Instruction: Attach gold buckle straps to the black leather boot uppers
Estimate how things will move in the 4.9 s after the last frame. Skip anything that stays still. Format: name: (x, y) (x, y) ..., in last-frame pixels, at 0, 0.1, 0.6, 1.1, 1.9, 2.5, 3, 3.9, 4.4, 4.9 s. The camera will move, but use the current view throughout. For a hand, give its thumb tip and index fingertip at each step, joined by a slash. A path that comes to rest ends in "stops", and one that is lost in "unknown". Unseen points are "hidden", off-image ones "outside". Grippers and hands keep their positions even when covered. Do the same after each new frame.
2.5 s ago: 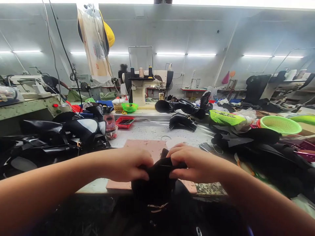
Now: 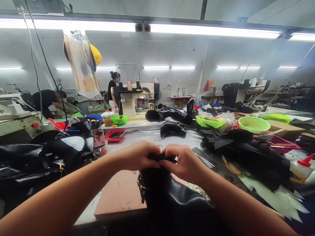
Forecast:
black leather boot upper with gold buckle: (165, 185) (166, 183) (163, 183) (166, 183) (162, 190) (165, 194) (149, 203) (147, 193) (143, 189) (147, 197)
left hand: (157, 167)/(154, 164) (157, 166)/(149, 162) (158, 162)/(164, 157) (158, 171)/(159, 175) (153, 169)/(159, 169) (153, 182)/(162, 172) (140, 221)/(141, 235) (128, 207)/(131, 202) (125, 211)/(135, 209) (127, 217)/(142, 217)
right hand: (162, 163)/(168, 164) (163, 164)/(169, 160) (164, 160)/(175, 157) (166, 170)/(176, 164) (160, 176)/(153, 168) (156, 176)/(160, 179) (159, 196)/(163, 202) (161, 173)/(157, 179) (159, 180)/(155, 176) (161, 207)/(157, 203)

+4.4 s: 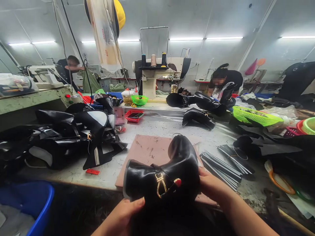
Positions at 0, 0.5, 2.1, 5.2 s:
black leather boot upper with gold buckle: (165, 178) (169, 188) (169, 167) (166, 157)
left hand: (146, 198)/(155, 197) (149, 206)/(166, 212) (146, 156)/(153, 163) (150, 172)/(155, 168)
right hand: (184, 174)/(178, 167) (184, 202)/(177, 193) (189, 199)/(184, 187) (178, 191)/(169, 185)

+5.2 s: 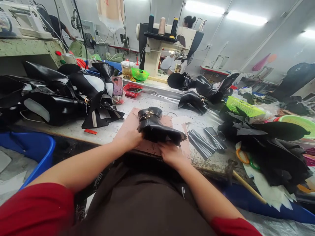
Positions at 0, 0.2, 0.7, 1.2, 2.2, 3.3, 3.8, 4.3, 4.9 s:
black leather boot upper with gold buckle: (157, 128) (158, 129) (166, 122) (163, 118) (160, 121) (163, 120) (162, 118) (163, 125) (163, 127)
left hand: (141, 137)/(146, 134) (140, 136)/(138, 131) (163, 110)/(164, 111) (159, 137)/(162, 139) (157, 137)/(156, 136) (170, 167)/(168, 144) (175, 162)/(173, 142) (154, 144)/(152, 137) (147, 160)/(153, 143)
right hand: (162, 152)/(155, 148) (176, 149)/(173, 147) (167, 133)/(166, 130) (168, 138)/(167, 125) (169, 139)/(170, 140) (174, 137)/(175, 138) (168, 127)/(165, 125) (161, 131)/(157, 128) (172, 148)/(163, 143)

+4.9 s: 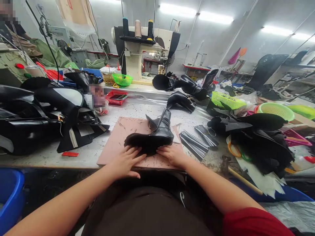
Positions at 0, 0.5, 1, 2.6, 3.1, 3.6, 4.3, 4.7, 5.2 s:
black leather boot upper with gold buckle: (154, 136) (159, 140) (157, 156) (160, 183) (148, 128) (153, 134) (158, 133) stops
left hand: (141, 178)/(145, 156) (146, 157)/(148, 146) (138, 154)/(142, 151) unknown
right hand: (166, 157)/(156, 154) (161, 125)/(154, 128) unknown

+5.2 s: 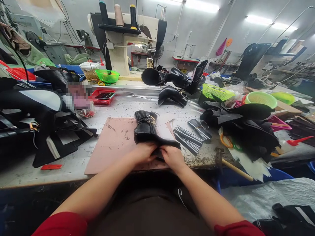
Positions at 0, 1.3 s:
left hand: (156, 153)/(158, 148) (152, 145)/(153, 139)
right hand: (162, 150)/(158, 150) (156, 157)/(150, 145)

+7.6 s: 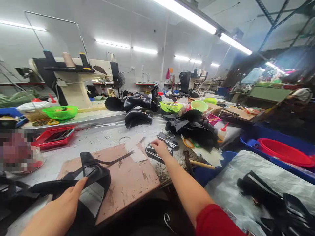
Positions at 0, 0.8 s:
right hand: (149, 144)/(148, 145) (151, 157)/(150, 157)

